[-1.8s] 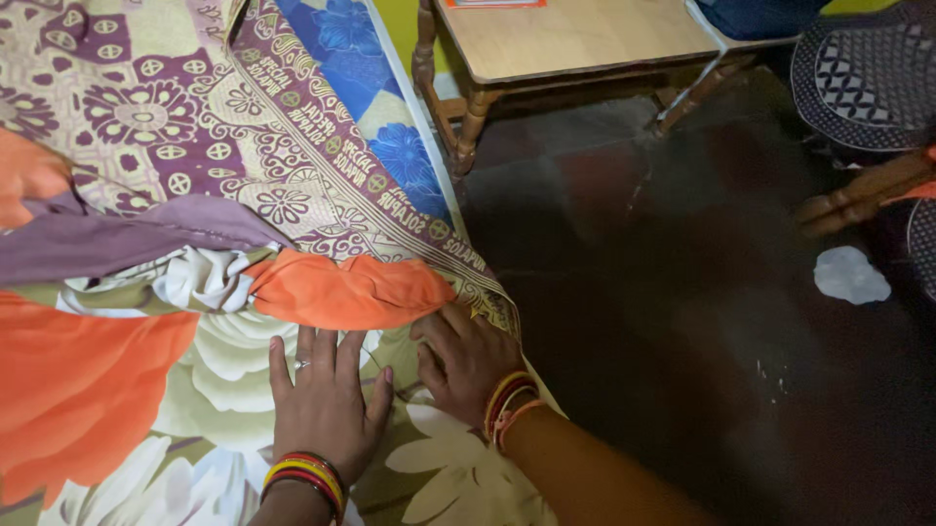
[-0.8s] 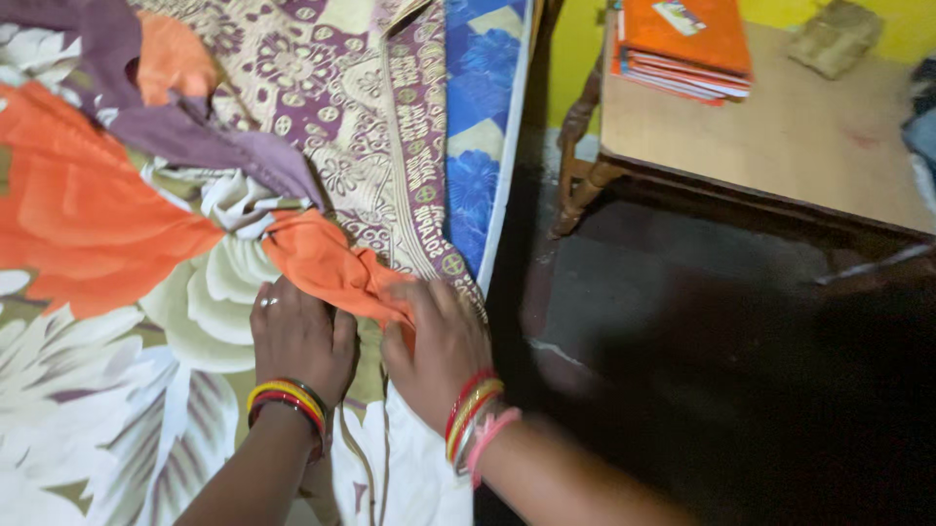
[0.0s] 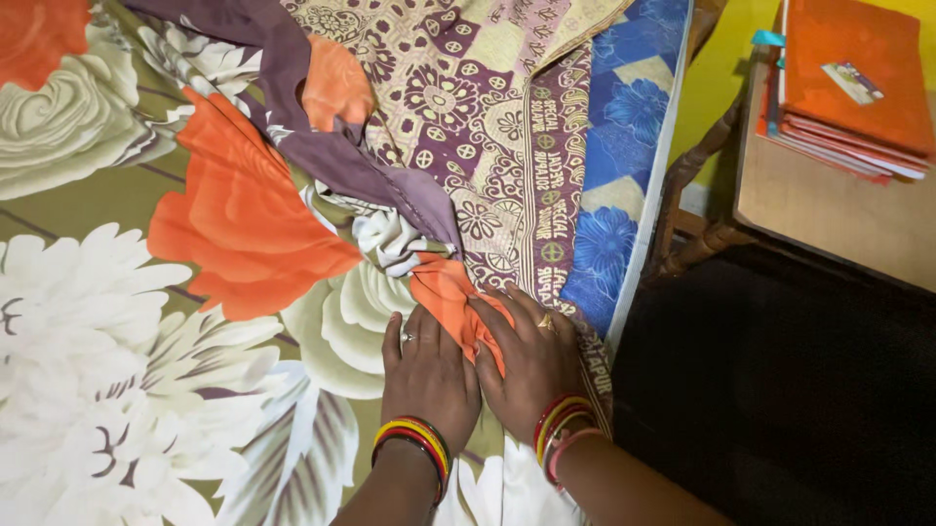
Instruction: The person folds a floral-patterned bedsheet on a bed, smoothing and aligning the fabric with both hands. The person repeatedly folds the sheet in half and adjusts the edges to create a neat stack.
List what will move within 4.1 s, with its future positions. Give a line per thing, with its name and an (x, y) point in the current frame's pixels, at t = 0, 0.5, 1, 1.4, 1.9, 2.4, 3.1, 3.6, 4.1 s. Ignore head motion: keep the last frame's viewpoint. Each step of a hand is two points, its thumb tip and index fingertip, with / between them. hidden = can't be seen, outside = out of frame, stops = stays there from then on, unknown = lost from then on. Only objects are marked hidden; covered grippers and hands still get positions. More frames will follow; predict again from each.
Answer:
purple and cream patterned blanket: (468, 124) (468, 124) (468, 124) (468, 124) (468, 124) (468, 124) (468, 124) (468, 124) (421, 73)
left hand: (466, 359)/(444, 318) (470, 359)/(450, 315) (485, 363)/(468, 316) (454, 356)/(450, 335) (342, 304)/(303, 270) (341, 304)/(304, 271) (483, 109)/(435, 66) (512, 154)/(477, 112) (532, 124)/(526, 110)
right hand: (480, 351)/(476, 300) (483, 356)/(479, 305) (495, 347)/(492, 298) (483, 345)/(484, 311) (395, 259)/(374, 198) (394, 252)/(382, 210) (493, 68)/(485, 37) (529, 52)/(522, 21) (551, 31)/(521, 10)

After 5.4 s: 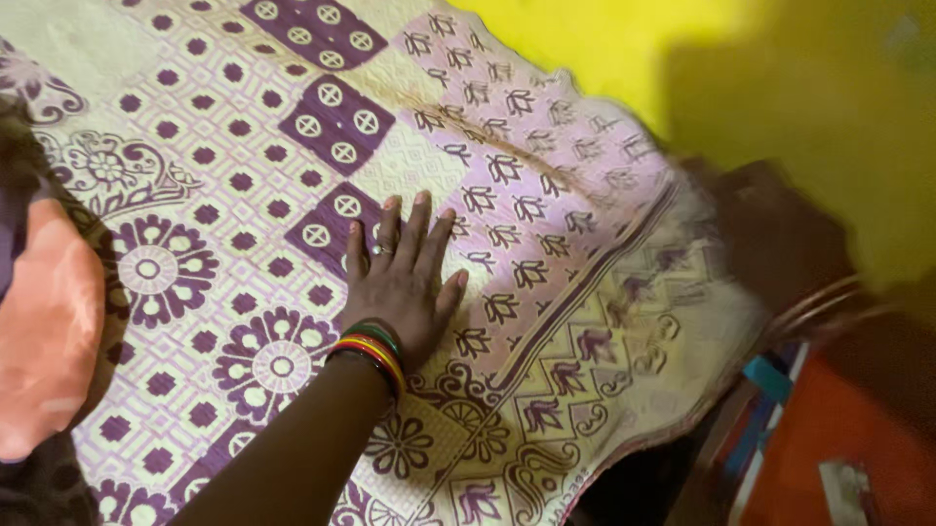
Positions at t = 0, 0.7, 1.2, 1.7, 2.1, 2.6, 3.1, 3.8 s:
floral bedsheet with orange roses: (41, 321) (41, 321) (41, 321) (41, 321) outside outside outside outside
purple and cream patterned blanket: (366, 226) (376, 241) (268, 168) stops
left hand: (463, 272)/(448, 204) (398, 278)/(377, 211) (317, 235)/(277, 168) (86, 160)/(8, 70) (45, 138)/outside outside (214, 11)/outside outside
right hand: (719, 220)/(695, 164) (571, 240)/(577, 180) (338, 169)/(334, 101) (343, 131)/(352, 68) (336, 142)/(343, 77) outside outside outside

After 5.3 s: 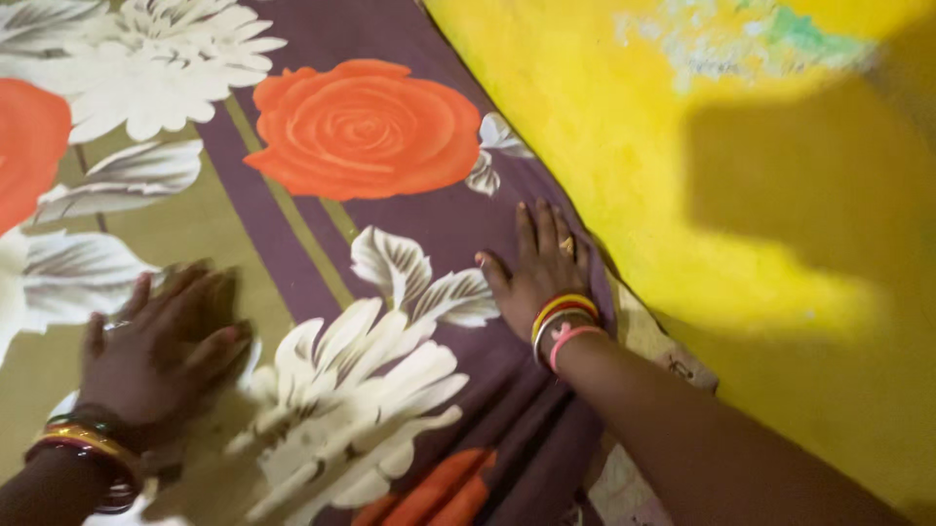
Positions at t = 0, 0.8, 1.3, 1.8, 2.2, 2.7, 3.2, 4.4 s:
floral bedsheet with orange roses: (278, 248) outside outside outside outside outside hidden outside
left hand: (239, 352)/(220, 278) (20, 441)/(40, 362) outside outside outside outside outside outside
right hand: (479, 256)/(529, 203) (129, 401)/(189, 296) (127, 361)/(193, 272) (111, 354)/(169, 310) (59, 422)/(95, 371) outside outside (65, 446)/(133, 370)

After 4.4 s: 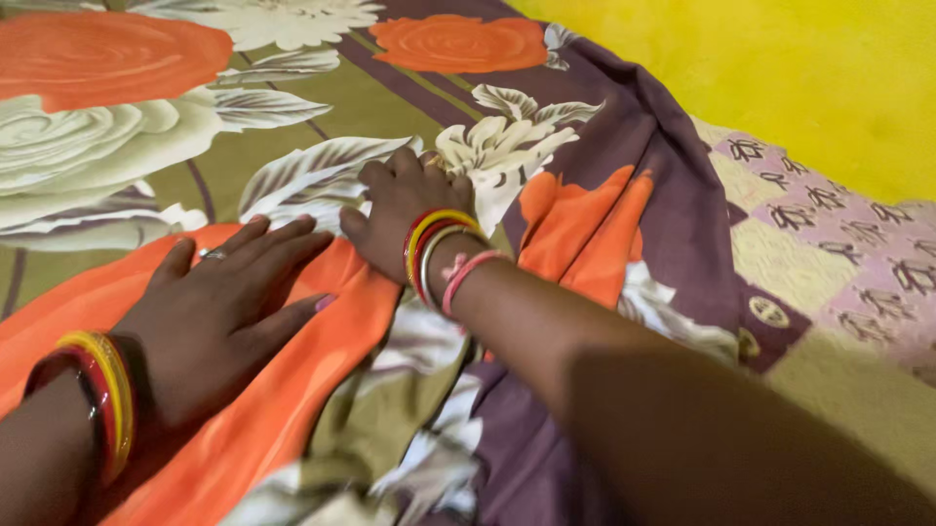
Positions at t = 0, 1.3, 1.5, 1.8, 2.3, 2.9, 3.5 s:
floral bedsheet with orange roses: (322, 205) (337, 168) (324, 181) (252, 180) outside outside hidden
left hand: (314, 308)/(312, 231) (333, 273)/(302, 234) (339, 242)/(308, 209) (295, 266)/(313, 205) (56, 438)/(77, 322) outside outside
right hand: (345, 215)/(371, 183) (601, 140)/(607, 115) (616, 138)/(624, 138) (519, 175)/(526, 137) (265, 255)/(251, 192) (302, 277)/(297, 265) unknown

